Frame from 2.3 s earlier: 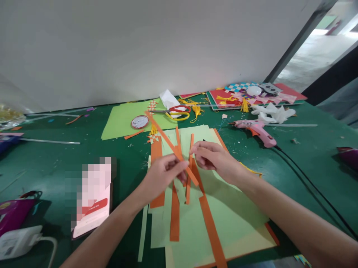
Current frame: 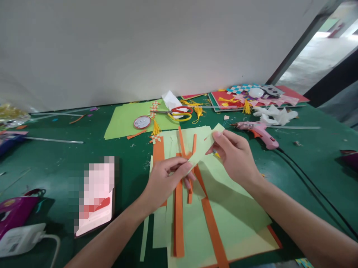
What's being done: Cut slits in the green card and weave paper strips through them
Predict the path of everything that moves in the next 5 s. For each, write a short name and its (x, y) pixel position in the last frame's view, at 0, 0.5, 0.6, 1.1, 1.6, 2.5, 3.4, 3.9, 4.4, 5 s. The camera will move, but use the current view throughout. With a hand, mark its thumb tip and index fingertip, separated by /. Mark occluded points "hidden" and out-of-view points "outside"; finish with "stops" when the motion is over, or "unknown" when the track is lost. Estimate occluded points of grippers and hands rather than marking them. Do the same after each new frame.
folded orange paper strip: (183, 150) (183, 150) (183, 150) (171, 156) (178, 155) (184, 162) (178, 155) stops
light green paper strip: (200, 151) (185, 142) (168, 157) (154, 130) (142, 127) (171, 140) (169, 144) (179, 145) (202, 153) (188, 167)
wide orange paper strip: (179, 208) (177, 217) (176, 216) (171, 216) (172, 211) (168, 199) (169, 202) (175, 223) stops
folded orange paper strip: (192, 171) (192, 171) (192, 171) (192, 171) (192, 171) (193, 166) (188, 164) (192, 172) stops
left hand: (192, 164)/(194, 176) (182, 154)/(185, 164) (171, 147)/(175, 152) (164, 143)/(163, 146) (153, 140)/(155, 142) (173, 149)/(175, 156) (171, 149)/(174, 156) (179, 154)/(183, 157) (198, 166)/(200, 175) (192, 163)/(191, 177)
right hand: (213, 133)/(211, 149) (222, 123)/(209, 132) (210, 133)/(200, 143) (171, 200)/(167, 188) (176, 185)/(171, 173) (186, 183)/(185, 158) (198, 156)/(185, 150) (190, 159)/(187, 168) (201, 139)/(193, 146) (194, 157)/(199, 165)

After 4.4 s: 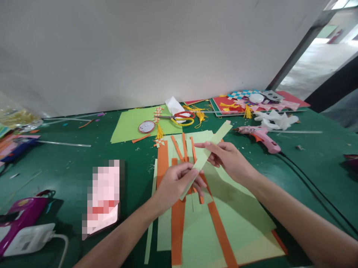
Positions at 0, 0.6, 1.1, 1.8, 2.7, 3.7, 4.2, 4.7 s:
light green paper strip: (205, 156) (192, 169) (197, 175) (195, 170) (193, 170) (195, 164) stops
left hand: (202, 169)/(203, 177) (196, 166)/(195, 179) (202, 171)/(202, 183) (204, 171)/(196, 181) (204, 173)/(201, 187) (202, 172)/(202, 179) (201, 172)/(202, 180) (199, 169)/(200, 183)
right hand: (204, 143)/(197, 150) (198, 160)/(202, 167) (200, 162)/(205, 165) (196, 164)/(200, 169) (196, 163)/(197, 166) (195, 165)/(199, 170) (196, 164)/(200, 169) (195, 163)/(193, 166)

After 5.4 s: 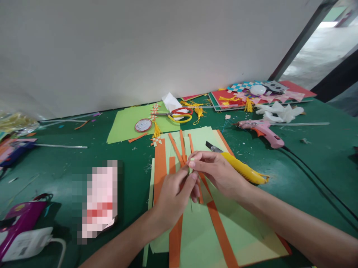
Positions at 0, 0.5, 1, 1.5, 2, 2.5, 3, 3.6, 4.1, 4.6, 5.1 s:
left hand: (197, 172)/(198, 187) (198, 174)/(198, 194) (198, 173)/(198, 195) (196, 173)/(198, 191) (197, 171)/(199, 187) (196, 171)/(202, 179) (193, 170)/(200, 176) (194, 170)/(199, 182) (195, 173)/(200, 183) (193, 170)/(201, 185) (192, 170)/(198, 187)
right hand: (190, 163)/(196, 172) (190, 164)/(198, 173) (192, 165)/(199, 174) (191, 165)/(196, 174) (191, 164)/(196, 173) (191, 164)/(197, 173) (189, 167)/(190, 167) (189, 166)/(196, 173) (190, 166)/(195, 173) (191, 164)/(194, 172) (190, 164)/(193, 170)

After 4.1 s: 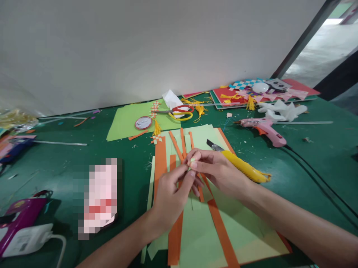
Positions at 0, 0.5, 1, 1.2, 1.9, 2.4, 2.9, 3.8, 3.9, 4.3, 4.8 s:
left hand: (196, 171)/(201, 181) (194, 168)/(202, 184) (193, 168)/(199, 185) (194, 168)/(200, 184) (195, 170)/(201, 185) (197, 170)/(201, 186) (199, 171)/(201, 189) (199, 172)/(203, 193) stops
right hand: (192, 164)/(196, 171) (192, 162)/(195, 170) (191, 162)/(194, 168) (192, 161)/(195, 167) (193, 159)/(197, 164) (192, 162)/(200, 172) (192, 161)/(202, 171) (191, 160)/(201, 169) (192, 159)/(201, 170) (189, 163)/(196, 171) (190, 161)/(201, 169)

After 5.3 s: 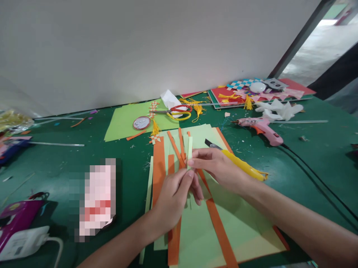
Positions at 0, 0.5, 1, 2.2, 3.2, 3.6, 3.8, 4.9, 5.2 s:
light green paper strip: (190, 160) (192, 161) (190, 158) (192, 158) (193, 155) (192, 153) (194, 153) stops

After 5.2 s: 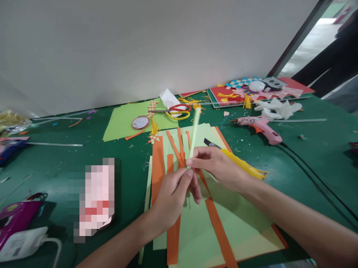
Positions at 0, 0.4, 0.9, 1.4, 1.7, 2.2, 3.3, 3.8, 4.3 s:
light green paper strip: (191, 150) (194, 147) (192, 145) (194, 144) (200, 139) (200, 138) (212, 129) (216, 127) (203, 130)
left hand: (192, 170)/(195, 189) (193, 171)/(195, 189) (192, 170)/(194, 187) (192, 170)/(194, 189) (192, 170)/(194, 189) (192, 171)/(195, 191) (193, 169)/(199, 183) (192, 171)/(199, 182) (195, 167)/(202, 181)
right hand: (185, 163)/(195, 169) (186, 164)/(198, 167) (185, 166)/(194, 170) (186, 163)/(195, 166) (186, 164)/(195, 166) (186, 167)/(194, 168) (194, 155)/(200, 157) (196, 151)/(202, 155) (194, 157)/(198, 160)

